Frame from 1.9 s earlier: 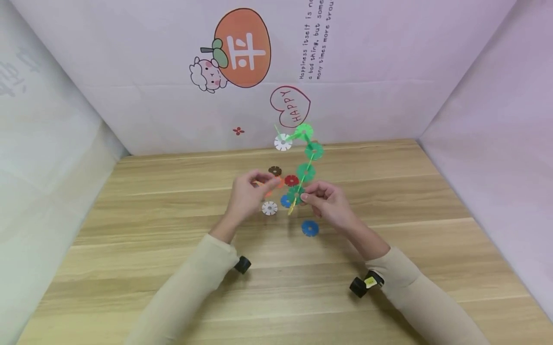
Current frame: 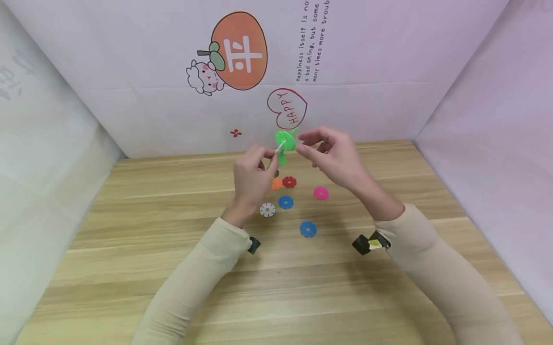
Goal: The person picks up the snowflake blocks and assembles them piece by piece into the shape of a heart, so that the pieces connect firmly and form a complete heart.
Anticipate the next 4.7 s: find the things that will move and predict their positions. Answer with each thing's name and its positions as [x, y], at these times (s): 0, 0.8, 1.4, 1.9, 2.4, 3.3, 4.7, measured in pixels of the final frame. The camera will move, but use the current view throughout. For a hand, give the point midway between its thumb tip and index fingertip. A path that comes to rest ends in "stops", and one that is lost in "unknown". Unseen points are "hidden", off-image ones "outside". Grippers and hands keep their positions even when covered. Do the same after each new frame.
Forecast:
green snowflake block chain: [283, 151] [268, 143] [259, 146] [255, 147] [240, 143] [241, 145] [244, 149]
blue snowflake block: [308, 229] [308, 229] [308, 229] [308, 229] [308, 229] [304, 226] [300, 172]
left hand: [283, 155] [284, 166] [283, 169] [281, 171] [267, 169] [268, 170] [273, 174]
right hand: [303, 147] [301, 157] [303, 170] [299, 170] [306, 203] [313, 226] [313, 172]

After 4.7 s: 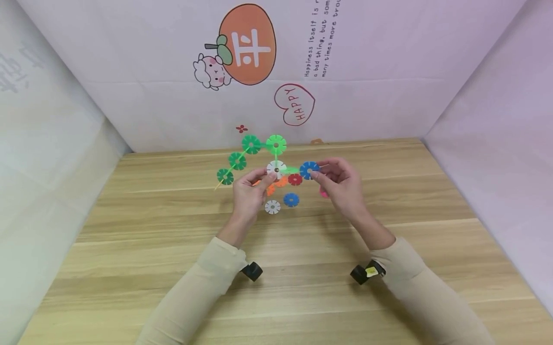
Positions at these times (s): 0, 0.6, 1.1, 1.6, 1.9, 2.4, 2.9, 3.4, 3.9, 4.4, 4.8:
green snowflake block chain: [251, 146] [251, 148] [249, 151] [250, 155] [256, 151] [263, 150] [264, 147] [272, 140] [276, 140] [279, 136] [274, 137]
blue snowflake block: [308, 171] [304, 170] [300, 174] [299, 176] [299, 180] [304, 183] [309, 177] [314, 170] [317, 170] [314, 172] [308, 176]
left hand: [280, 172] [281, 172] [278, 177] [280, 180] [280, 179] [284, 179] [297, 198] [296, 198] [296, 200] [298, 197] [297, 195]
right hand: [321, 171] [317, 171] [312, 172] [310, 175] [313, 178] [316, 183] [318, 177] [324, 170] [327, 171] [326, 173] [318, 176]

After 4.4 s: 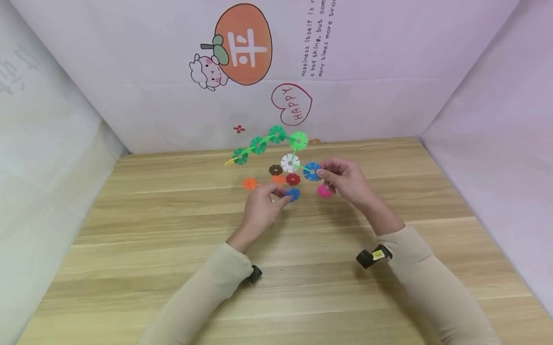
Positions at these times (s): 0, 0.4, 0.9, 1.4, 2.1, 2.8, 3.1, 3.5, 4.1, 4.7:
green snowflake block chain: [276, 136] [271, 137] [273, 134] [273, 135] [271, 137] [270, 137] [268, 136] [261, 138] [261, 145] [263, 147]
blue snowflake block: [312, 172] [306, 175] [303, 174] [303, 175] [301, 176] [297, 179] [296, 179] [299, 177] [304, 173] [307, 172]
blue snowflake block: [293, 195] [294, 189] [291, 188] [291, 189] [292, 187] [292, 189] [290, 191] [293, 189] [303, 186] [306, 184]
left hand: [296, 196] [295, 195] [295, 194] [295, 195] [296, 193] [296, 195] [295, 195] [277, 206] [273, 211] [277, 208]
right hand: [323, 172] [316, 176] [315, 176] [315, 176] [313, 178] [310, 181] [308, 181] [310, 176] [315, 172] [317, 171]

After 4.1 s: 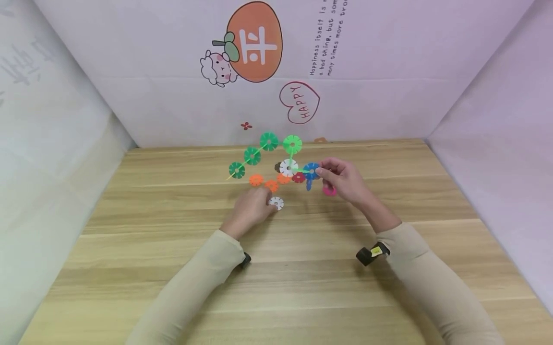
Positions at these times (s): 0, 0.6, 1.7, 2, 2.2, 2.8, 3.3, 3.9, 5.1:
green snowflake block chain: [269, 143] [270, 144] [272, 136] [275, 129] [277, 127] [274, 130] [268, 135] [264, 139] [251, 143]
blue snowflake block: [311, 172] [314, 170] [313, 170] [313, 168] [313, 168] [310, 171] [308, 174] [307, 172] [298, 162]
blue snowflake block: [309, 184] [312, 182] [308, 182] [307, 180] [307, 180] [305, 183] [303, 186] [303, 184] [299, 174]
white snowflake block: [276, 203] [279, 205] [297, 198] [297, 193] [298, 194] [300, 195] [301, 196] [301, 195] [301, 185]
left hand: [278, 208] [283, 205] [298, 202] [300, 197] [301, 198] [302, 199] [302, 200] [301, 196] [300, 185]
right hand: [322, 170] [324, 169] [322, 169] [322, 167] [323, 167] [321, 170] [320, 174] [317, 172] [311, 189]

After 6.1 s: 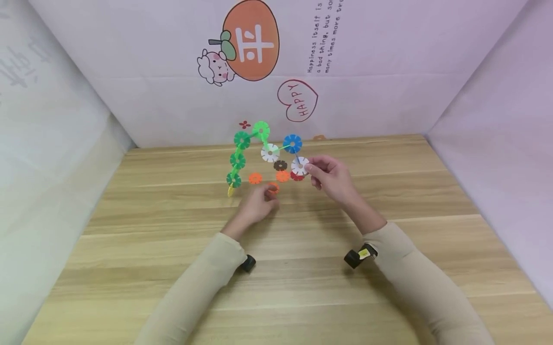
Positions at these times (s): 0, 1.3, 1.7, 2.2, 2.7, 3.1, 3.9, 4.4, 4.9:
green snowflake block chain: [242, 141] [249, 140] [245, 137] [241, 138] [245, 138] [246, 135] [244, 139] [262, 131] [281, 130]
blue snowflake block: [292, 144] [296, 144] [294, 143] [290, 145] [290, 147] [291, 148] [290, 146] [306, 140] [324, 139]
blue snowflake block: [296, 156] [300, 157] [297, 156] [294, 158] [292, 159] [292, 160] [292, 160] [309, 153] [327, 152]
white snowflake block: [300, 166] [303, 166] [300, 167] [296, 169] [295, 170] [294, 172] [295, 170] [310, 162] [328, 162]
orange snowflake block: [272, 191] [285, 192] [287, 181] [286, 181] [287, 180] [286, 181] [287, 181] [303, 172] [330, 169]
left hand: [283, 195] [287, 193] [287, 185] [290, 184] [292, 185] [293, 185] [294, 186] [272, 193] [249, 188]
right hand: [310, 165] [314, 165] [311, 167] [308, 168] [306, 171] [306, 174] [307, 171] [321, 163] [339, 163]

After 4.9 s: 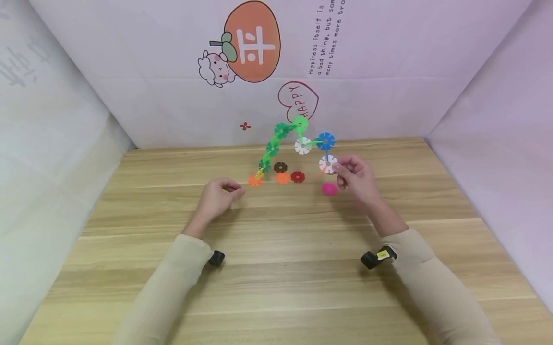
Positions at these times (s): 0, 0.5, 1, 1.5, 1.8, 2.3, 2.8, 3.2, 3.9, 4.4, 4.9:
green snowflake block chain: [282, 131] [291, 135] [291, 136] [283, 136] [278, 135] [267, 133] [267, 127] [268, 124] [268, 127] [265, 128] [258, 136]
blue snowflake block: [325, 141] [336, 144] [337, 143] [329, 143] [323, 143] [316, 144] [315, 142] [317, 142] [316, 144] [313, 146] [309, 145]
blue snowflake block: [327, 154] [339, 157] [339, 157] [331, 156] [326, 155] [317, 156] [317, 155] [319, 155] [317, 157] [313, 159] [311, 158]
white snowflake block: [328, 164] [340, 167] [340, 167] [333, 166] [328, 166] [319, 168] [318, 167] [319, 167] [316, 169] stops
orange snowflake block: [330, 172] [341, 175] [338, 174] [328, 174] [323, 173] [312, 176] [310, 176] [311, 176] [309, 177] stops
orange snowflake block: [255, 181] [257, 180] [254, 181] [246, 183] [253, 186] [292, 192] [298, 188] stops
left hand: [248, 190] [257, 179] [255, 184] [247, 182] [255, 189] [292, 193] [297, 191] [299, 190] [298, 189] [297, 190] [303, 191]
right hand: [340, 165] [352, 167] [353, 167] [345, 166] [340, 166] [331, 168] [330, 168] [330, 167] [328, 170] stops

